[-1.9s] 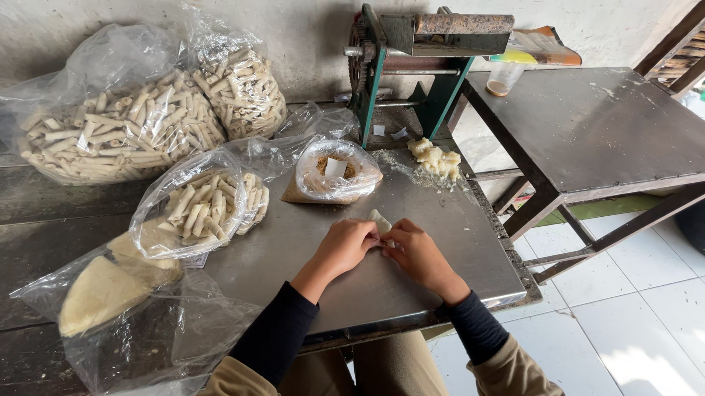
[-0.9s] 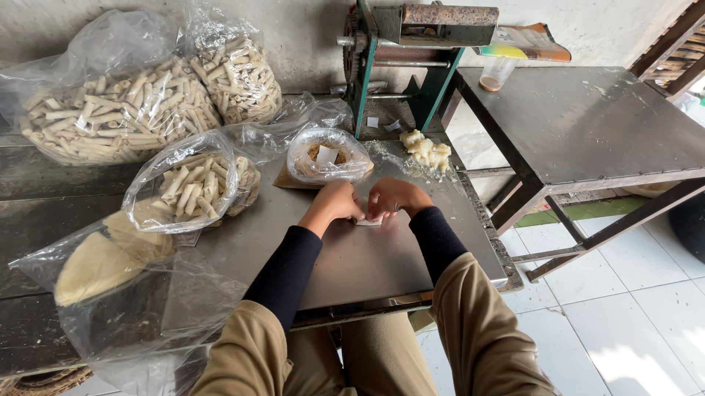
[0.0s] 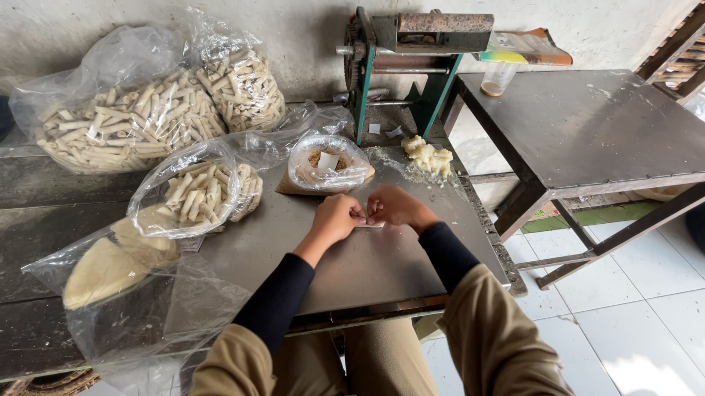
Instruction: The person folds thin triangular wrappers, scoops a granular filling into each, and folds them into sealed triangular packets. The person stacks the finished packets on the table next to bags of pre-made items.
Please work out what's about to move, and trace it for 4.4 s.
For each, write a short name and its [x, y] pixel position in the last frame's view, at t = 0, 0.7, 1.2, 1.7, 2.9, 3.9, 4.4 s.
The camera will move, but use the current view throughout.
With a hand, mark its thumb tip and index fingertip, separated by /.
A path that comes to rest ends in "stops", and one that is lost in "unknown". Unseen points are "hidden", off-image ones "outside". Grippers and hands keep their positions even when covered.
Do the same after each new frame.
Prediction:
small rolled pastry: [371, 223] [370, 220] [370, 216] [366, 215] [372, 203] [372, 193] [371, 190]
left hand: [365, 220]/[362, 216] [365, 213]/[359, 215] [365, 215]/[357, 215] [364, 212]/[361, 212] [370, 206]/[363, 205] [372, 197]/[375, 197] [369, 195]/[371, 197]
right hand: [369, 222]/[372, 216] [374, 214]/[376, 210] [372, 213]/[374, 209] [375, 215]/[374, 210] [457, 176]/[441, 165] [399, 197]/[376, 184] [406, 196]/[380, 179]

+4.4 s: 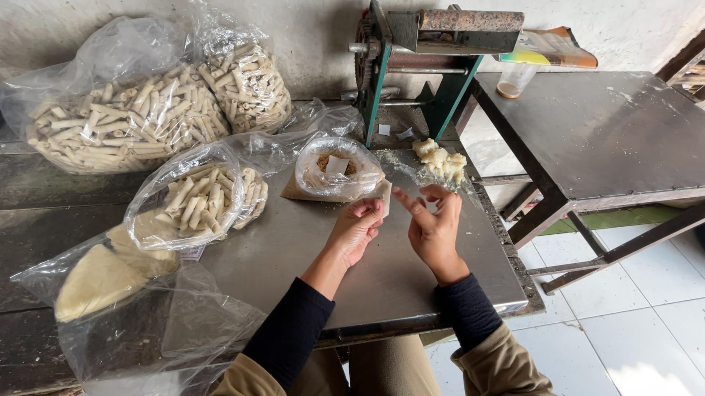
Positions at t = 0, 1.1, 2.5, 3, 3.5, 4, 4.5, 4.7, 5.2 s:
clear plastic bag of triangular wrappers: [113, 288] [113, 288] [137, 296] [136, 290] [138, 284] [140, 281] [159, 279] [157, 279] [142, 289]
left hand: [381, 204]/[382, 205] [374, 200]/[381, 203] [115, 362]/[107, 353] outside/[26, 395] outside/[14, 387] [20, 395]/[14, 381] [72, 314]/[47, 289] [95, 304]/[91, 286] [231, 334]/[220, 278]
right hand: [422, 207]/[395, 190] [417, 206]/[386, 191] outside [119, 304]/[98, 281] [135, 281]/[124, 273] [131, 276]/[129, 274] [104, 273]/[106, 259] [118, 296]/[122, 279] [365, 326]/[347, 307]

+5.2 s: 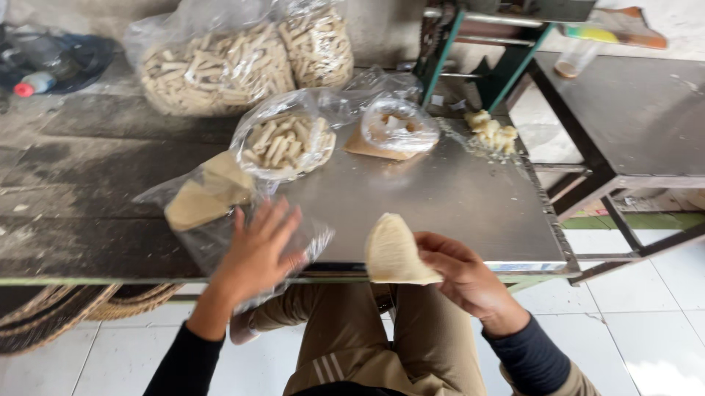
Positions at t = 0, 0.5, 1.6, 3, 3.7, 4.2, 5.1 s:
clear plastic bag of triangular wrappers: [226, 215] [208, 218] stops
stack of triangular wrappers: [394, 255] [434, 175] [424, 163] [424, 170] [424, 177] [422, 185] [424, 185]
thin triangular wrapper: hidden hidden hidden hidden [434, 160] [468, 147] [457, 145]
left hand: [304, 254]/[298, 207] [399, 142]/[447, 172] [401, 146]/[431, 153] [432, 180]/[429, 167] [420, 176]/[420, 176] [419, 175]/[424, 180] [420, 173]/[425, 179]
right hand: [425, 253]/[408, 239] [477, 177]/[459, 170] [435, 172]/[431, 168] [439, 167]/[437, 165] [432, 178]/[427, 163] [477, 134]/[471, 133] [460, 159]/[459, 152]

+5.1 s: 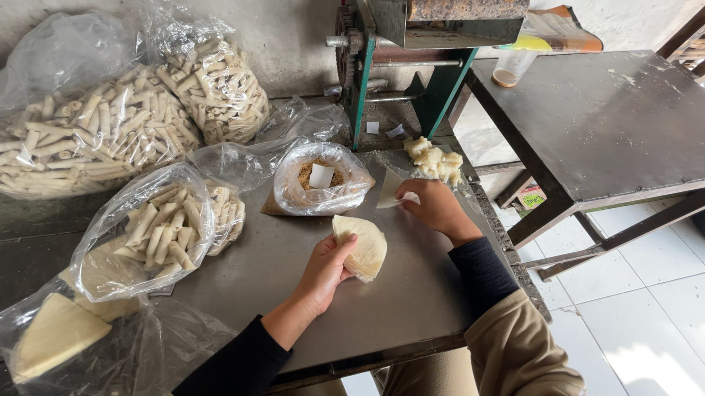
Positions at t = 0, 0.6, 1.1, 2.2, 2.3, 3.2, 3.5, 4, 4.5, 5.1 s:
thin triangular wrapper: hidden hidden [373, 243] [395, 193] [395, 193] [399, 196] [399, 196] [399, 196] hidden hidden
thin triangular wrapper: hidden hidden hidden hidden hidden [367, 240] [410, 185] [458, 180] [396, 197] [397, 195]
left hand: [353, 235]/[363, 237] [348, 228]/[367, 222] [362, 237]/[358, 234] [355, 233]/[360, 233] [351, 229]/[363, 232] [364, 241]/[362, 231] [356, 235]/[358, 230] stops
right hand: [402, 205]/[398, 197] [367, 242]/[365, 238] [365, 244]/[357, 234] [402, 210]/[396, 203] [399, 214]/[392, 201] [369, 251]/[363, 240] [424, 177]/[423, 172] [478, 163]/[477, 161] [406, 204]/[398, 197] [389, 214]/[392, 205]

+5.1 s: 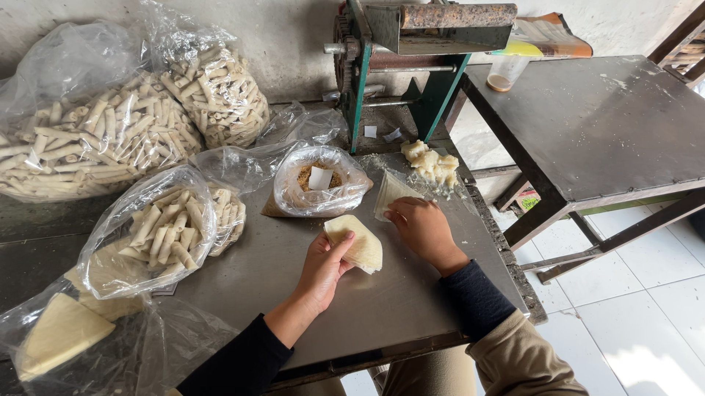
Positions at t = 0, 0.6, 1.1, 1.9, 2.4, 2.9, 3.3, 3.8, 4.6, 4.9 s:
thin triangular wrapper: hidden hidden [357, 229] [422, 176] [397, 202] [402, 197] [402, 197] hidden hidden hidden
thin triangular wrapper: hidden hidden hidden hidden hidden hidden [378, 227] [399, 207] [407, 203] [407, 203]
right hand: [386, 214]/[389, 206] [367, 239]/[365, 231] [368, 243]/[364, 233] [427, 180]/[421, 172] [402, 216]/[396, 213] [388, 229]/[388, 206] [376, 231]/[374, 225] [409, 216]/[402, 211] [395, 232]/[395, 211] [367, 263]/[371, 233]

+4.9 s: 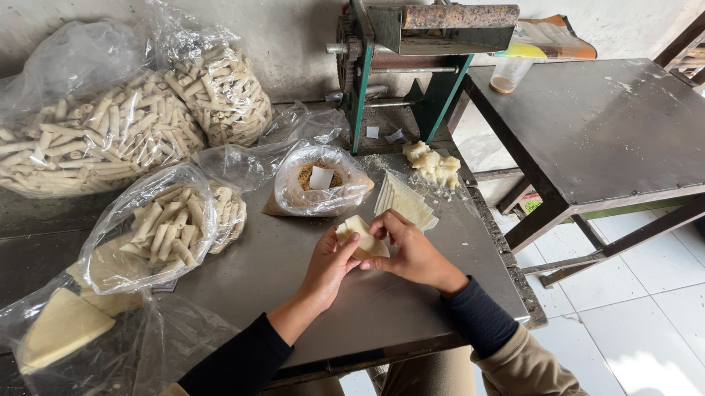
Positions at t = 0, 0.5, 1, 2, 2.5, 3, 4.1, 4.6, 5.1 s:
thin triangular wrapper: hidden [365, 232] [404, 211] [413, 206] [413, 206] hidden hidden hidden hidden
thin triangular wrapper: hidden hidden hidden hidden [379, 235] [408, 215] [414, 208] stops
thin triangular wrapper: hidden hidden hidden hidden hidden hidden hidden [364, 237] [377, 229]
left hand: [354, 235]/[358, 232] [361, 238]/[357, 230] [356, 237]/[355, 230] [366, 246]/[365, 232] [365, 241]/[363, 233] [361, 240]/[358, 231] [364, 250]/[368, 231] [367, 246]/[363, 228] [367, 245]/[365, 227]
right hand: [366, 263]/[371, 233] [375, 242]/[372, 239] [416, 213]/[406, 206] [371, 251]/[372, 236] [383, 241]/[381, 235] [422, 216]/[411, 210] [370, 265]/[372, 239] [372, 252]/[372, 244] [388, 229]/[382, 231]

